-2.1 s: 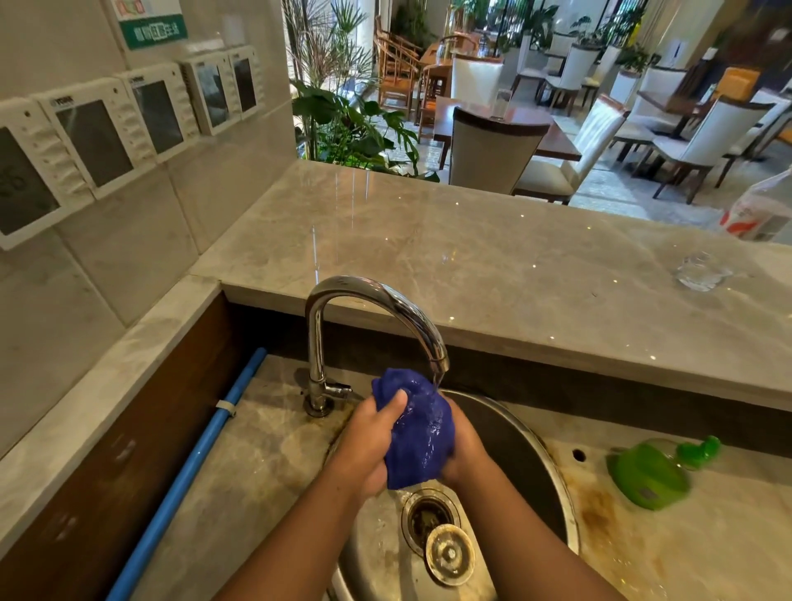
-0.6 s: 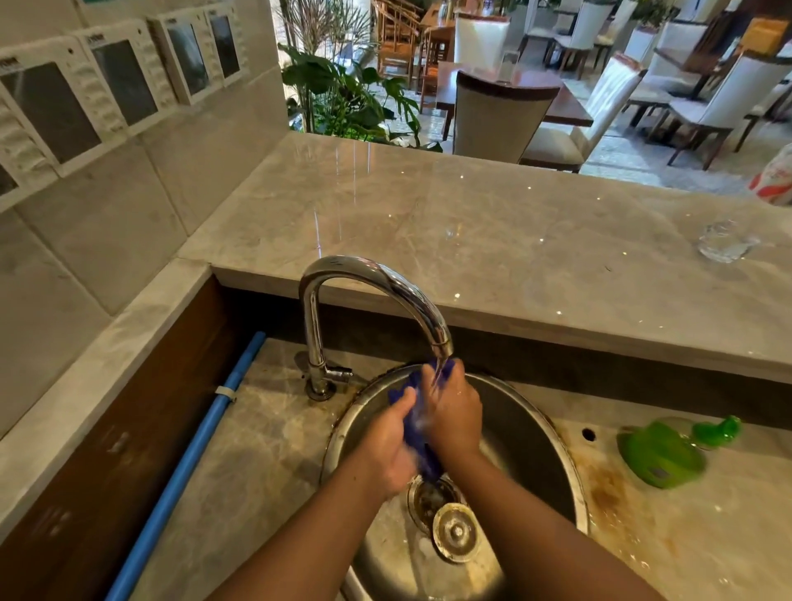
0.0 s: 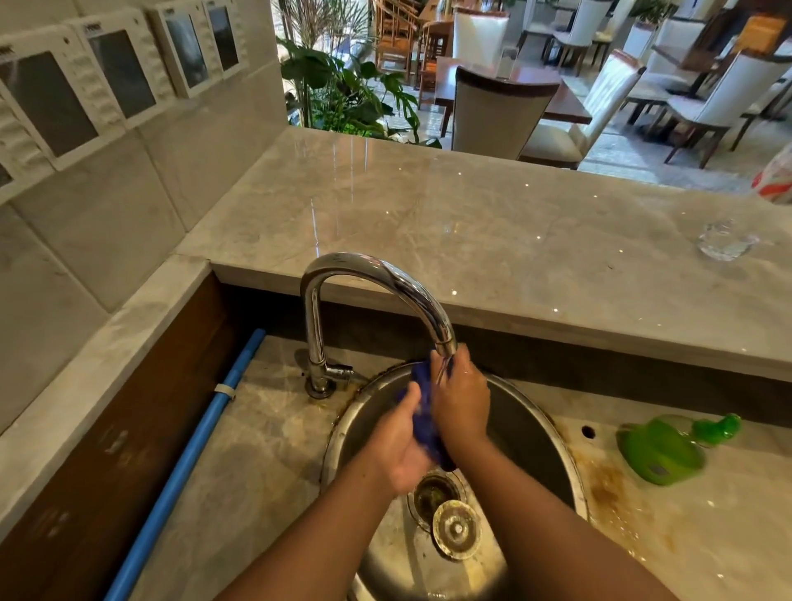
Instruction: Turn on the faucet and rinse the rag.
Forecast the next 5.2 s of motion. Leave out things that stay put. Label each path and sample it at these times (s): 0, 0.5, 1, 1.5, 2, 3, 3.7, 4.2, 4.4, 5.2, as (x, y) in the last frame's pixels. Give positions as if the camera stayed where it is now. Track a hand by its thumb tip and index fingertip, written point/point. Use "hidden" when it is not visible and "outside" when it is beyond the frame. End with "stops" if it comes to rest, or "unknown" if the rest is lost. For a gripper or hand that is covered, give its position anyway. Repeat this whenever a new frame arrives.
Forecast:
dark blue rag: (424, 419) (419, 381) (412, 399) (422, 412) (417, 393) (398, 404) (416, 415) (418, 421) (424, 423) (427, 416)
left hand: (416, 384)/(448, 395) (412, 371)/(444, 382) (400, 371)/(427, 380) (392, 383)/(417, 392) (422, 363)/(423, 362) (386, 376)/(389, 365) (385, 373)/(386, 369) (438, 392)/(447, 385) (436, 404)/(446, 387) (411, 358)/(425, 360)
right hand: (435, 353)/(441, 361) (404, 369)/(413, 367) (420, 364)/(417, 375) (442, 356)/(442, 364) (457, 394)/(436, 419) (420, 409)/(420, 417) (438, 408)/(458, 377) (433, 392)/(443, 356) (436, 386)/(432, 376) (434, 368)/(430, 377)

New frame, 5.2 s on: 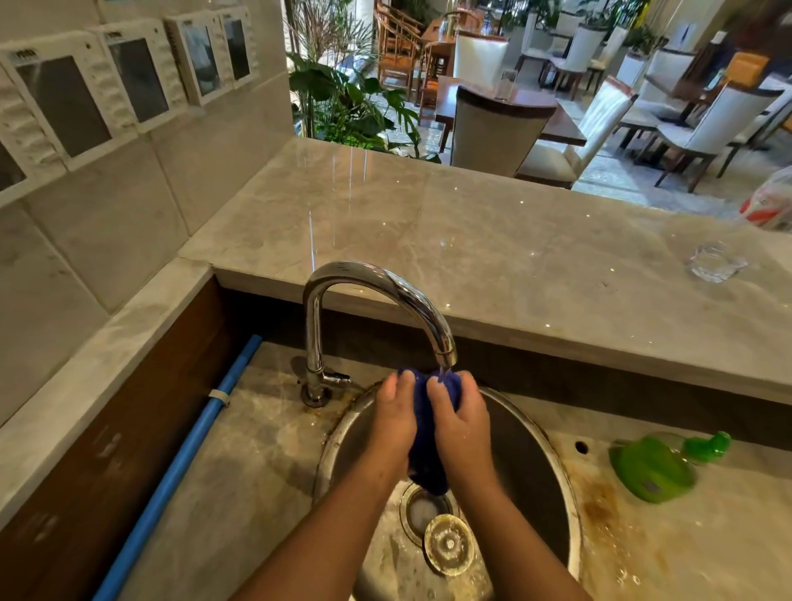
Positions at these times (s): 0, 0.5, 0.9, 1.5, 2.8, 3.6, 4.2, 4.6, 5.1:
dark blue rag: (424, 427) (422, 416) (417, 429) (424, 438) (434, 442) (433, 437) (428, 424) (430, 440) (410, 437)
left hand: (409, 368)/(423, 371) (403, 364)/(407, 358) (418, 376)/(435, 380) (421, 374)/(425, 366) (435, 381)/(439, 363) (426, 395)/(435, 397) (400, 364)/(410, 363) (431, 380)/(445, 385) (416, 383)/(435, 398)
right hand: (432, 379)/(428, 388) (460, 373)/(449, 375) (437, 368)/(428, 380) (436, 397)/(446, 379) (448, 399)/(421, 415) (469, 378)/(480, 385) (460, 381)/(459, 378) (445, 379)/(435, 388) (418, 376)/(414, 391)

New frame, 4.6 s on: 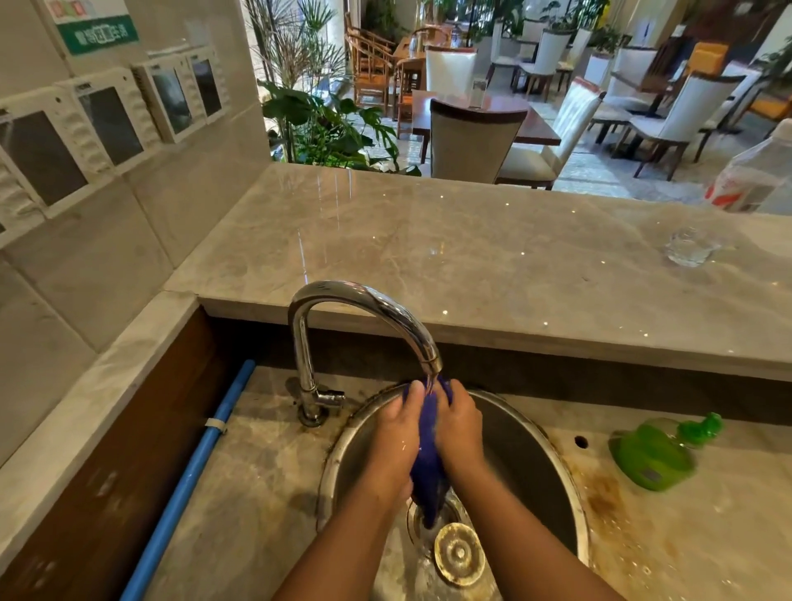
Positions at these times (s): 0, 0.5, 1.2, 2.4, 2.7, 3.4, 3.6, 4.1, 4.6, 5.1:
dark blue rag: (427, 449) (407, 447) (409, 447) (403, 415) (418, 436) (415, 431) (404, 414) (416, 430) (422, 408) (418, 426)
left hand: (422, 388)/(437, 392) (409, 392)/(429, 406) (418, 395)/(434, 414) (400, 385)/(419, 395) (421, 391)/(424, 384) (409, 381)/(413, 372) (388, 375)/(401, 381) (398, 379)/(407, 381) (395, 361)/(396, 360) (397, 375)/(411, 384)
right hand: (436, 386)/(427, 396) (409, 385)/(406, 400) (417, 391)/(412, 408) (407, 390)/(401, 400) (439, 377)/(434, 388) (454, 378)/(443, 390) (423, 384)/(414, 394) (459, 383)/(448, 389) (460, 369)/(445, 378) (450, 374)/(432, 387)

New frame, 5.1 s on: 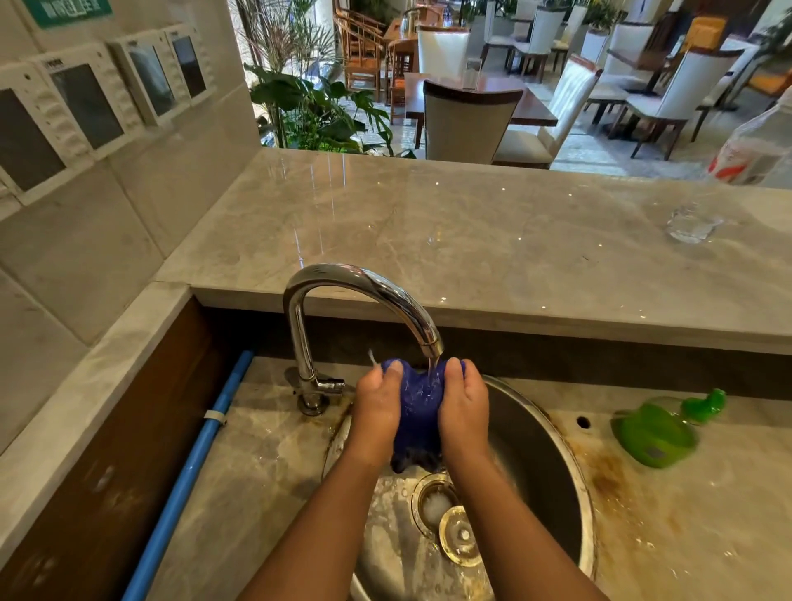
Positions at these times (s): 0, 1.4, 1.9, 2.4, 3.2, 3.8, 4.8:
dark blue rag: (420, 411) (419, 413) (421, 426) (429, 429) (423, 417) (420, 405) (424, 420)
left hand: (397, 360)/(412, 369) (396, 360)/(412, 370) (422, 373)/(425, 374) (417, 364)/(431, 368) (393, 357)/(404, 368) (392, 359)/(400, 377) (412, 395)/(418, 395)
right hand: (451, 358)/(433, 372) (444, 365)/(434, 380) (425, 368)/(409, 378) (427, 365)/(402, 378) (454, 387)/(449, 372) (449, 364)/(440, 372) (424, 371)/(413, 372)

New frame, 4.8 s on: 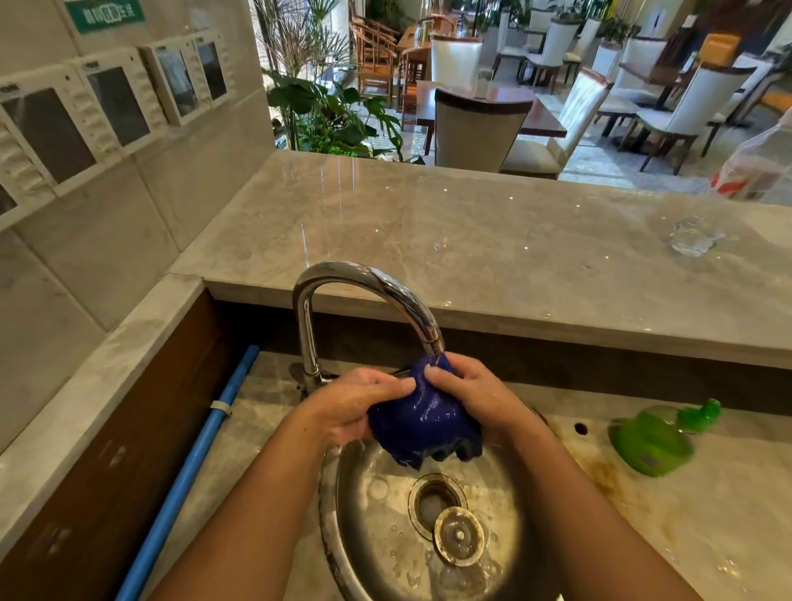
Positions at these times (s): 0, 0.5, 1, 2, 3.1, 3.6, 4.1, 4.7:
dark blue rag: (423, 416) (421, 422) (413, 407) (381, 422) (409, 414) (420, 429) (421, 407) (422, 401)
left hand: (413, 391)/(418, 392) (442, 402)/(438, 389) (421, 371)/(423, 374) (364, 393)/(369, 391) (416, 366)/(423, 372) (429, 420)/(436, 364) (390, 384)/(410, 383) (395, 347)/(396, 344)
right hand: (425, 369)/(415, 370) (410, 367)/(410, 369) (440, 353)/(438, 349) (416, 365)/(401, 367) (434, 435)/(456, 410) (435, 389)/(425, 385) (440, 368)/(433, 355) (453, 360)/(444, 360)

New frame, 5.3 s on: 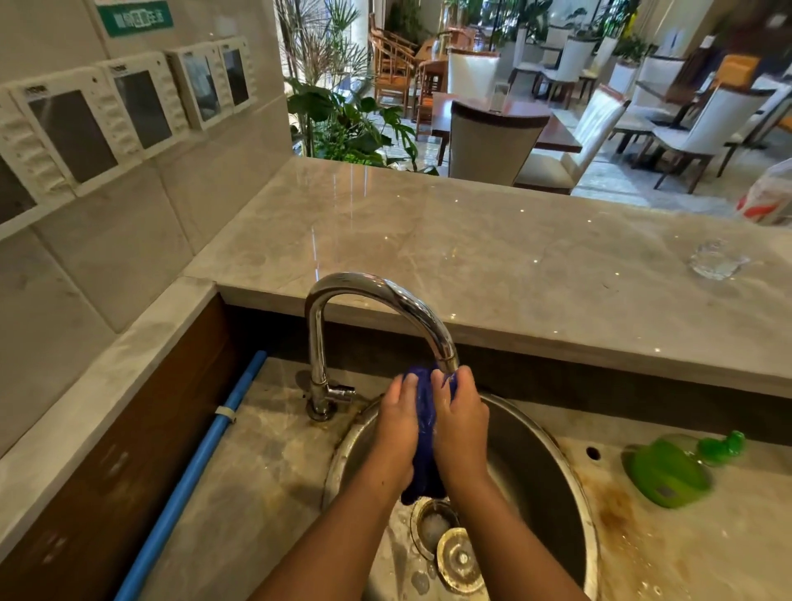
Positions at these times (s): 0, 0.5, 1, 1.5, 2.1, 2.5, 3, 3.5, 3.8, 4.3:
dark blue rag: (424, 431) (424, 411) (427, 426) (425, 446) (429, 430) (429, 431) (422, 423) (435, 433) (441, 426) (432, 420)
left hand: (415, 374)/(423, 369) (407, 361)/(405, 370) (400, 396)/(393, 379) (399, 430)/(418, 402) (398, 395)/(407, 400) (414, 406)/(408, 391) (420, 382)/(442, 404) (424, 392)/(427, 389) (437, 385)/(445, 387) (424, 400)/(435, 407)
right hand: (439, 372)/(433, 386) (448, 373)/(437, 379) (476, 386)/(472, 392) (454, 461)/(446, 403) (467, 417)/(454, 411) (455, 409)/(445, 406) (432, 377)/(433, 396) (463, 391)/(463, 383) (443, 393)/(442, 395) (434, 404)/(434, 423)

